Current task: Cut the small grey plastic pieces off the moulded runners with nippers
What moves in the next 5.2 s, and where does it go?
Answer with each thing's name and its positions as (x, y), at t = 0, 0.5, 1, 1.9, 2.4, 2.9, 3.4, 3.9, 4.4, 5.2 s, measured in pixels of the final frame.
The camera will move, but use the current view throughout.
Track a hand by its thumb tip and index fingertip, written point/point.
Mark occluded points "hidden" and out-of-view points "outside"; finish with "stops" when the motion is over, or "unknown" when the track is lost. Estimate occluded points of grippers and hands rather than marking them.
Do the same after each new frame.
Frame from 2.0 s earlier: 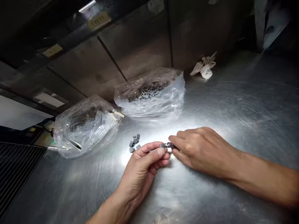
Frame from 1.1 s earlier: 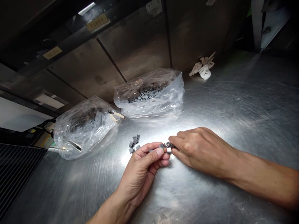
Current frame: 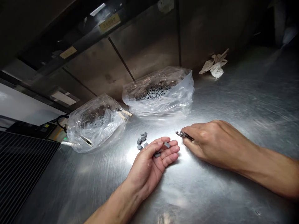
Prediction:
handful of small grey plastic pieces: (163, 149) (160, 151) (163, 151) (164, 150) (166, 149) (168, 147) (169, 147) (168, 148) (168, 148) (148, 127)
left hand: (164, 144)/(169, 140) (156, 144)/(170, 139) (161, 146)/(172, 140) (162, 141)/(170, 139) (164, 156)/(172, 139) (167, 155)/(174, 138) (170, 155)/(175, 137) (166, 154)/(175, 138) (166, 154)/(175, 139) (152, 126)/(156, 118)

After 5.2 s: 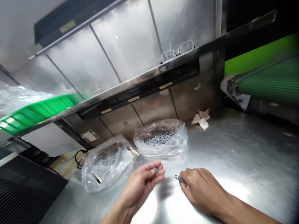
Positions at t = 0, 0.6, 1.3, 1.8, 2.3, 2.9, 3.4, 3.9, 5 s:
small metal nippers: (180, 179) (180, 183) (178, 182) (178, 175) (177, 185) (177, 186) (177, 187) (177, 188) (177, 189)
small grey plastic piece: hidden hidden hidden (163, 180) (169, 185) (170, 186) stops
left hand: (159, 170)/(161, 163) (150, 171)/(148, 167) (159, 174)/(160, 170) (162, 181)/(162, 172) (170, 186)/(172, 182) (170, 187)/(171, 182) (171, 189)/(172, 183) (170, 189)/(169, 180) (172, 189)/(172, 182)
right hand: (186, 180)/(186, 186) (185, 183)/(186, 189) (186, 195)/(177, 185) (186, 183)/(175, 171) (185, 186)/(174, 178) (185, 185)/(176, 179) (186, 186)/(179, 183) (185, 187)/(181, 189) (183, 190)/(180, 191)

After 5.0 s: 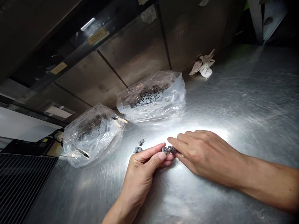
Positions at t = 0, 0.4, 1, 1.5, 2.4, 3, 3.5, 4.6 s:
right hand: (179, 149)/(176, 151) (181, 148)/(179, 152) (181, 149)/(179, 153) (178, 153)/(177, 155) (182, 150)/(181, 155) (180, 151)/(180, 152) (183, 149)/(183, 153) (181, 152)/(180, 155)

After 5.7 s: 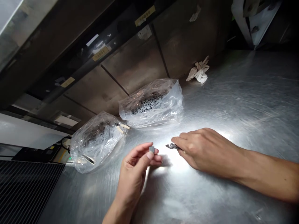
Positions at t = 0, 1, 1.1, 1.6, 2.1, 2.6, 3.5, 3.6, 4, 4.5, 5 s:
small metal nippers: (173, 146) (175, 148) (175, 148) (173, 152) (174, 155) (173, 156) (173, 156) (173, 156) (174, 145) (172, 149) (169, 150)
small grey plastic piece: (152, 149) (144, 151) (145, 152) (159, 157) (164, 159) (164, 160) (164, 159) (164, 159) (141, 147) hidden hidden
left hand: (154, 152)/(152, 145) (142, 152)/(144, 144) (146, 155)/(146, 144) (162, 161)/(160, 150) (166, 161)/(167, 154) (166, 163)/(167, 154) (165, 162)/(167, 155) (165, 163)/(167, 155) (143, 148)/(143, 141) (139, 146)/(138, 146) (140, 143)/(140, 141)
right hand: (181, 146)/(183, 151) (179, 150)/(177, 152) (178, 149)/(175, 151) (178, 152)/(175, 154) (178, 156)/(180, 158) (179, 157)/(179, 159) (179, 156)/(180, 159) (180, 156)/(180, 160) (178, 146)/(182, 149) (178, 150)/(180, 152) (177, 152)/(177, 152)

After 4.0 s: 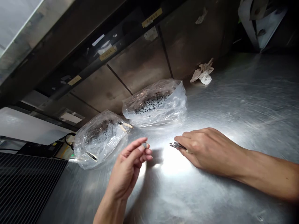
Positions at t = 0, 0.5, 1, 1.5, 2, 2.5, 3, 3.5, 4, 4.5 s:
small metal nippers: (177, 145) (175, 149) (172, 149) (178, 146) (179, 150) (178, 151) (175, 154) stops
left hand: (146, 146)/(146, 140) (142, 144)/(141, 144) (144, 141)/(143, 140) (170, 154)/(171, 147) (169, 155)/(171, 149) (167, 153)/(169, 152) (166, 151)/(168, 159) stops
right hand: (181, 146)/(184, 149) (180, 149)/(183, 152) (180, 151)/(180, 152) (181, 148)/(182, 148) (183, 151)/(184, 152) (181, 154)/(183, 154) (182, 153)/(184, 157) (184, 151)/(186, 158) (187, 152)/(186, 158) (188, 153)/(187, 159)

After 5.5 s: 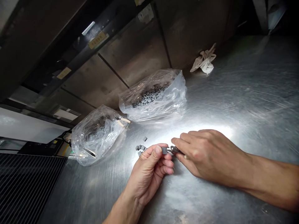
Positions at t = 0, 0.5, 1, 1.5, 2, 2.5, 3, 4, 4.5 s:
small metal nippers: (174, 150) (173, 150) (172, 151) (172, 151) (172, 151) (173, 152) (174, 147) (171, 136) (181, 139)
small grey plastic piece: (164, 151) (166, 151) (166, 151) (166, 151) (166, 152) (165, 151) (125, 145) (157, 135) (171, 143)
left hand: (163, 148)/(166, 147) (164, 148)/(166, 147) (164, 149)/(166, 147) (164, 149)/(167, 148) (165, 148)/(167, 148) (162, 145)/(166, 148) (123, 134)/(129, 140) (159, 131)/(159, 135) (168, 141)/(172, 137)
right hand: (180, 150)/(180, 152) (178, 149)/(179, 152) (180, 149)/(179, 152) (182, 151)/(181, 155) (184, 151)/(182, 155) (182, 151)/(183, 155) (177, 147)/(180, 150) (176, 141)/(177, 143) (186, 141)/(185, 140)

